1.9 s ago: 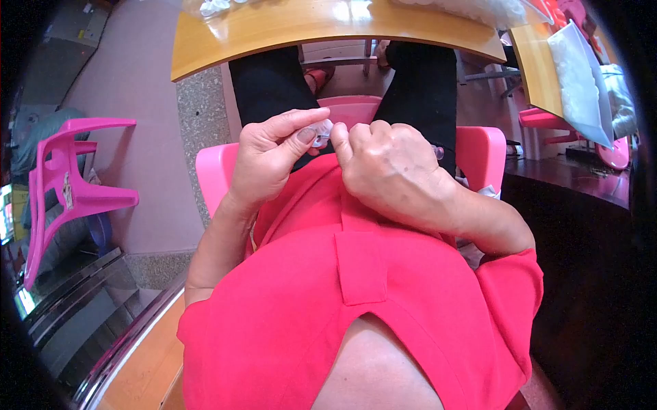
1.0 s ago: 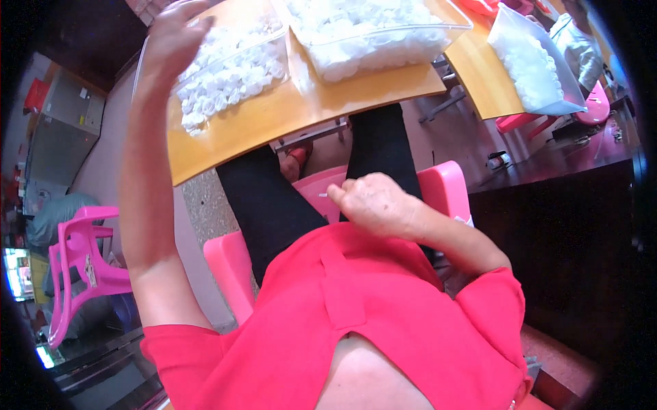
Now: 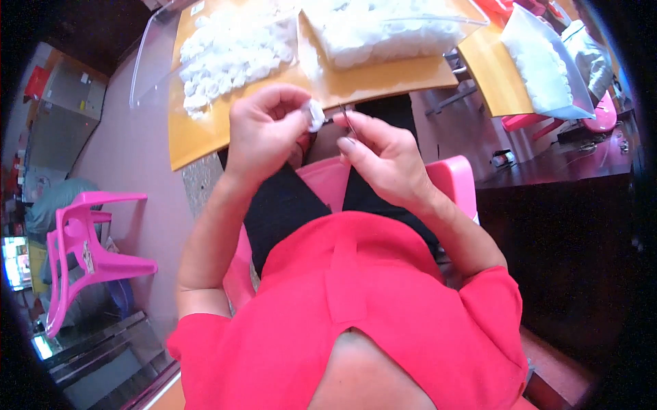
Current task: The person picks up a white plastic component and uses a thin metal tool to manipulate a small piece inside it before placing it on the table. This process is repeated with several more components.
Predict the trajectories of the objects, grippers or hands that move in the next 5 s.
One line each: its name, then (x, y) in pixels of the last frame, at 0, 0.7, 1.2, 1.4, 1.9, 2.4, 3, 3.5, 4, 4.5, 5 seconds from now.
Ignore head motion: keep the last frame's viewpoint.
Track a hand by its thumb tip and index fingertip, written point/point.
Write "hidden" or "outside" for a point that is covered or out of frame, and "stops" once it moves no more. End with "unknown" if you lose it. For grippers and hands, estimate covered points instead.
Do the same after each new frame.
thin metal tool with clear handle: (347, 120) (304, 165) (306, 182) (295, 199) (298, 196) (294, 193) (291, 204) (291, 203) (289, 197) (293, 189) (294, 189)
white plastic component: (314, 115) (294, 196) (282, 201) (279, 200) (293, 209) (284, 205) (273, 199) (274, 198) (274, 197) (277, 191) (281, 192)
left hand: (308, 110)/(310, 102) (285, 204)/(287, 183) (273, 208)/(281, 180) (274, 210)/(277, 187) (280, 205)/(291, 189) (290, 222)/(282, 187) (265, 211)/(268, 179) (267, 210)/(269, 181) (266, 207)/(269, 179) (273, 200)/(272, 174) (278, 202)/(277, 176)
right hand: (343, 144)/(335, 119) (299, 188)/(294, 170) (321, 196)/(306, 181) (321, 211)/(297, 196) (306, 206)/(304, 201) (299, 206)/(299, 204) (310, 215)/(293, 201) (313, 213)/(290, 196) (304, 211)/(289, 201) (319, 211)/(298, 183) (319, 212)/(301, 181)

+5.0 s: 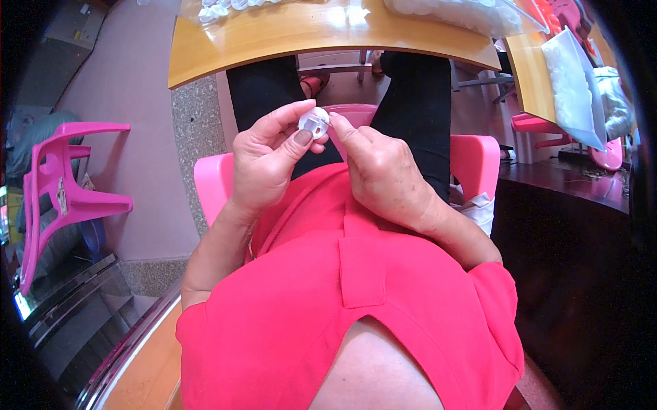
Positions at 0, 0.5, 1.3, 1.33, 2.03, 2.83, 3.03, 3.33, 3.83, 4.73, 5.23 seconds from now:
thin metal tool with clear handle: (327, 123) (331, 130) (335, 136) (334, 135) (333, 135) (334, 128) (331, 127) (327, 126) (328, 136) (335, 132) (332, 139)
white plastic component: (314, 123) (320, 131) (325, 137) (323, 134) (323, 135) (314, 120) (313, 118) (313, 119) (318, 130) (318, 131) (321, 136)
left hand: (308, 134)/(312, 104) (320, 141)/(325, 115) (319, 147)/(328, 125) (316, 145)/(326, 121) (318, 145)/(325, 120) (311, 132)/(311, 98) (311, 132)/(310, 98) (314, 133)/(311, 100) (320, 144)/(321, 114) (313, 137)/(321, 110) (314, 140)/(325, 114)
right hand: (352, 156)/(339, 115) (353, 155)/(349, 132) (366, 162)/(359, 147) (366, 161)/(358, 144) (359, 160)/(355, 141) (344, 138)/(332, 137) (344, 140)/(330, 138) (343, 143)/(327, 141) (350, 159)/(347, 149) (362, 153)/(354, 128) (356, 156)/(359, 139)

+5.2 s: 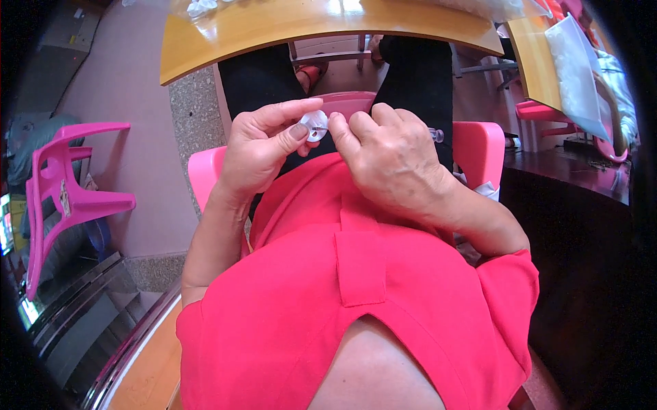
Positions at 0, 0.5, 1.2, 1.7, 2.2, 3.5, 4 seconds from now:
thin metal tool with clear handle: (324, 128) (323, 132) (337, 125) (322, 139) (435, 150) (326, 145) (326, 139)
white plastic component: (313, 125) (312, 129) (312, 128) (310, 132) (318, 137) (298, 133) (294, 120)
left hand: (305, 130)/(317, 102) (310, 132)/(319, 111) (298, 125)/(319, 106) (293, 128)/(319, 110) (313, 136)/(329, 119) (273, 121)/(301, 115) (270, 113)/(294, 102)
right hand: (350, 144)/(353, 127) (345, 150)/(350, 136) (376, 145)/(362, 130) (358, 155)/(348, 140) (355, 158)/(353, 143) (363, 154)/(348, 141) (360, 149)/(348, 140)

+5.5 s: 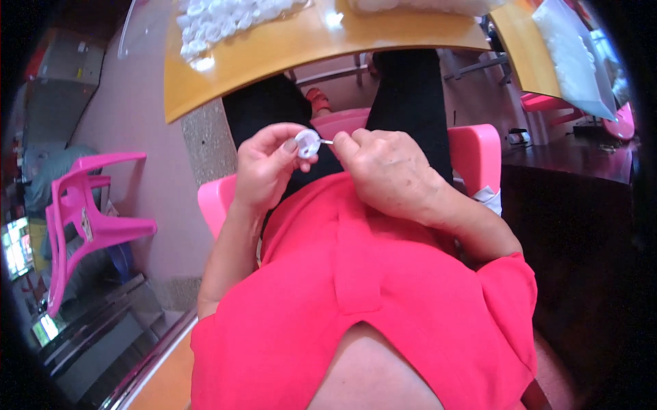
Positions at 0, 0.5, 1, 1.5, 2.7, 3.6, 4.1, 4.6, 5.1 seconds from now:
thin metal tool with clear handle: (328, 142) (351, 122) (360, 120) (346, 132) (388, 12) (384, 16) (383, 18) (396, 5) outside
white plastic component: (307, 143) (175, 2) hidden hidden hidden hidden hidden hidden hidden
handful of white plastic components: hidden hidden hidden hidden (288, 32) (315, 15) (305, 23) stops
left hand: (295, 142)/(306, 132) (179, 11)/outside outside outside (294, 34)/(302, 14) (330, 33)/outside (329, 34)/outside outside outside
right hand: (357, 163)/(353, 153) (376, 135)/(371, 129) (371, 139)/(370, 131) (363, 146)/(361, 139) (390, 19)/(387, 15) (389, 18)/(400, 26) (389, 21)/(400, 27) (401, 12)/(406, 17) (419, 2)/(423, 4)

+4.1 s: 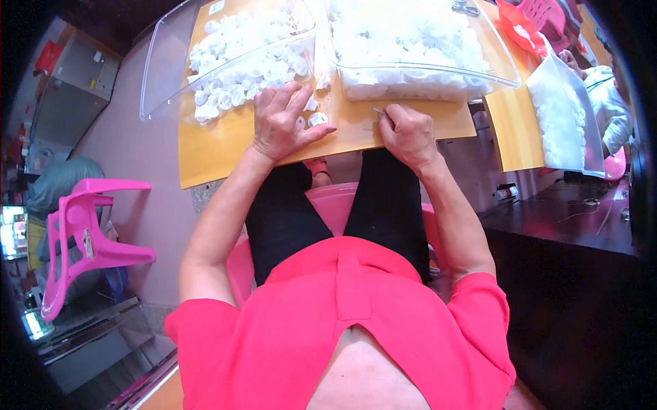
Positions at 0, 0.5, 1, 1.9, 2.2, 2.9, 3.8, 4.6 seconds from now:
thin metal tool with clear handle: (379, 112) (392, 97) (412, 88) (308, 199) (308, 224) (313, 223) (307, 242) (311, 230)
white plastic component: hidden (277, 116) (277, 116) (290, 213) (295, 244) (299, 240) (293, 243) (297, 236)
left hand: (329, 128)/(310, 91) (232, 49)/(213, 40) (237, 64)/(224, 59) (277, 209)/(288, 198) (297, 249)/(303, 225) (295, 251)/(299, 224) (292, 255)/(294, 230) (296, 248)/(296, 220)
right hand: (384, 115)/(393, 121) (396, 105)/(400, 109) (413, 96)/(417, 96) (312, 220)/(302, 203) (305, 242)/(302, 230) (318, 238)/(313, 235) (329, 253)/(309, 239) (337, 247)/(316, 228)

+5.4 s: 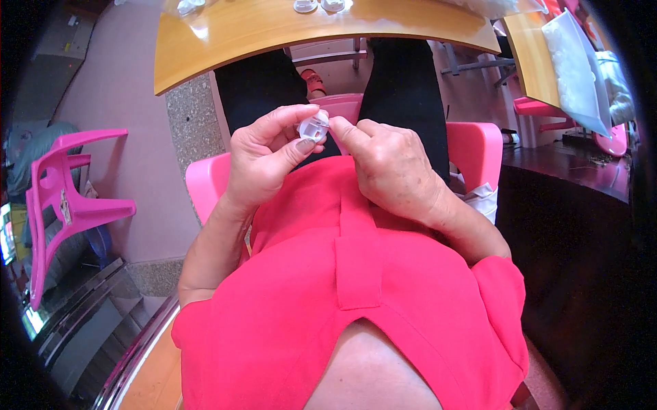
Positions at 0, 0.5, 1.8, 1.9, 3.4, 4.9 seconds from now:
left hand: (314, 143)/(315, 110) (321, 150)/(328, 121) (306, 134)/(306, 94) (305, 134)/(305, 94) (312, 142)/(306, 103) (312, 142)/(322, 111)
right hand: (355, 153)/(340, 124) (363, 148)/(346, 139) (341, 138)/(329, 138) (339, 138)/(328, 141) (341, 154)/(339, 139) (362, 157)/(355, 128)

